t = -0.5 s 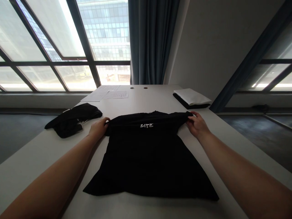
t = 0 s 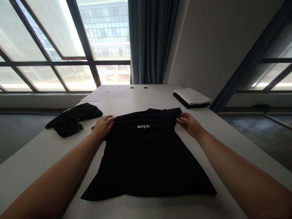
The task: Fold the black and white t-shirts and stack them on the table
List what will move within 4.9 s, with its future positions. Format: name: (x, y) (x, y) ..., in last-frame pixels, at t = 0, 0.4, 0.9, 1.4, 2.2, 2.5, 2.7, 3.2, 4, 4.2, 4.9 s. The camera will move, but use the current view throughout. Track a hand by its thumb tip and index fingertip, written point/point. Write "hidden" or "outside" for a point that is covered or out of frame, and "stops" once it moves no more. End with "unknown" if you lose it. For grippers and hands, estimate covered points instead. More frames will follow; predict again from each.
left hand: (113, 122)/(115, 119) (119, 124)/(122, 126) (123, 118)/(121, 117) (125, 120)/(125, 119) (132, 122)/(132, 116) (137, 117)/(137, 113) (137, 116)/(137, 112) (139, 114)/(140, 111) (137, 114)/(135, 109) (137, 114)/(135, 109) (134, 113)/(133, 109)
right hand: (180, 117)/(182, 116) (181, 115)/(181, 112) (174, 112)/(175, 110) (180, 119)/(180, 113) (157, 114)/(157, 113) (152, 115)/(150, 112) (151, 116)/(149, 111) (146, 115)/(144, 111) (146, 115)/(144, 111) (147, 115)/(145, 110) (151, 112)/(152, 107)

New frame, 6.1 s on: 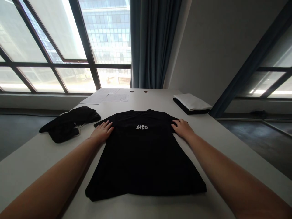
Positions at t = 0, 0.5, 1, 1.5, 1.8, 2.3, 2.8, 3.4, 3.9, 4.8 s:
black printed t-shirt: (144, 150) (144, 146) (144, 142) (144, 140) (144, 139) (143, 139) (148, 139) (149, 137) (148, 136) (149, 138)
left hand: (113, 129)/(114, 124) (112, 124)/(114, 119) (114, 119)/(115, 115) (112, 121)/(112, 117) (113, 124)/(114, 119) (116, 125)/(115, 119) (121, 124)/(120, 118) (119, 127)/(121, 120) (119, 128)/(119, 122) (113, 167)/(123, 148)
right hand: (172, 124)/(173, 121) (171, 119)/(172, 115) (175, 116)/(177, 114) (178, 116)/(179, 114) (175, 119)/(179, 109) (175, 118)/(178, 111) (181, 116)/(180, 115) (180, 123)/(178, 120) (172, 126)/(171, 121) (196, 173)/(179, 156)

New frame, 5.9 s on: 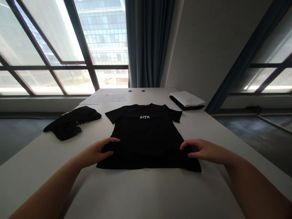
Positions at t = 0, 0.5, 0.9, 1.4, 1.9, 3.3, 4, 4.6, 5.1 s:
black printed t-shirt: (146, 136) (147, 144) (146, 145) (146, 147) (147, 146) (146, 148) (145, 149) stops
left hand: (114, 152)/(119, 141) (107, 163)/(112, 153) (125, 163)/(132, 151) (130, 193)/(145, 167) (129, 156)/(135, 144) (130, 156)/(132, 143) (118, 132)/(120, 129) (115, 121)/(115, 121) (110, 116)/(109, 115)
right hand: (186, 156)/(180, 151) (199, 176)/(193, 170) (168, 164)/(160, 154) (163, 198)/(147, 170) (168, 153)/(164, 140) (163, 158)/(159, 143) (164, 154)/(161, 141) unknown

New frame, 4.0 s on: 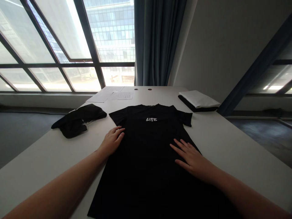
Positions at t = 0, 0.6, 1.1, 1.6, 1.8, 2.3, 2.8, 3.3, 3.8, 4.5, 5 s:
left hand: (123, 133)/(125, 129) (120, 121)/(120, 120) (115, 115)/(114, 114) (116, 116)/(113, 114) (116, 116)/(113, 114) (116, 117)/(113, 115) (116, 117)/(113, 115) (116, 117)/(113, 115) (116, 117)/(114, 115) (116, 117)/(114, 114) (116, 116)/(113, 111)

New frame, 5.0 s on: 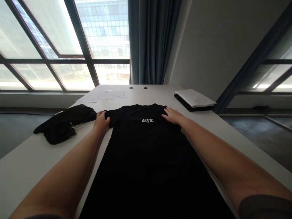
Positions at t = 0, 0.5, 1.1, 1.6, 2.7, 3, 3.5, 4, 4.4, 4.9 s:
black printed t-shirt: (147, 155) (148, 155) (148, 156) (147, 156) (148, 158) (149, 158) (144, 159) (137, 153) (137, 154) (151, 155)
left hand: (109, 117)/(106, 111) (110, 115)/(109, 112) (113, 115)/(111, 108) (135, 124)/(136, 113) (128, 126)/(125, 117) (115, 142)/(114, 131) (115, 153)/(118, 141) (106, 178)/(115, 171) (101, 187)/(108, 181) outside/(150, 205)
right hand: (162, 115)/(164, 109) (162, 113)/(164, 108) (167, 124)/(165, 119) (166, 126)/(164, 122) (166, 129)/(164, 121) (169, 130)/(167, 122) (136, 123)/(136, 120) (121, 114)/(121, 111) (125, 105)/(123, 106) (139, 110)/(139, 108)

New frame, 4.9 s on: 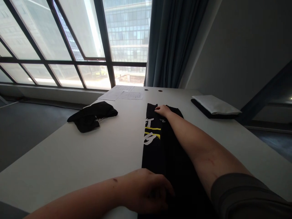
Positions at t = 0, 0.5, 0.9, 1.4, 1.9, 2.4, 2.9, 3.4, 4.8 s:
black printed t-shirt: (168, 155) (167, 155) (170, 159) (168, 159) (168, 155) (162, 154) (158, 155) (160, 158) (168, 169)
left hand: (164, 210)/(172, 197) (165, 209)/(174, 180) outside/(174, 196) outside/(208, 218) outside outside outside (131, 203)/(155, 199) (141, 209)/(150, 205)
right hand: (155, 111)/(155, 110) (154, 113)/(154, 110) (173, 114)/(172, 110) (181, 115)/(177, 114) (181, 114)/(176, 113) (170, 108)/(165, 107) (160, 117)/(159, 113) (181, 163)/(167, 157) unknown

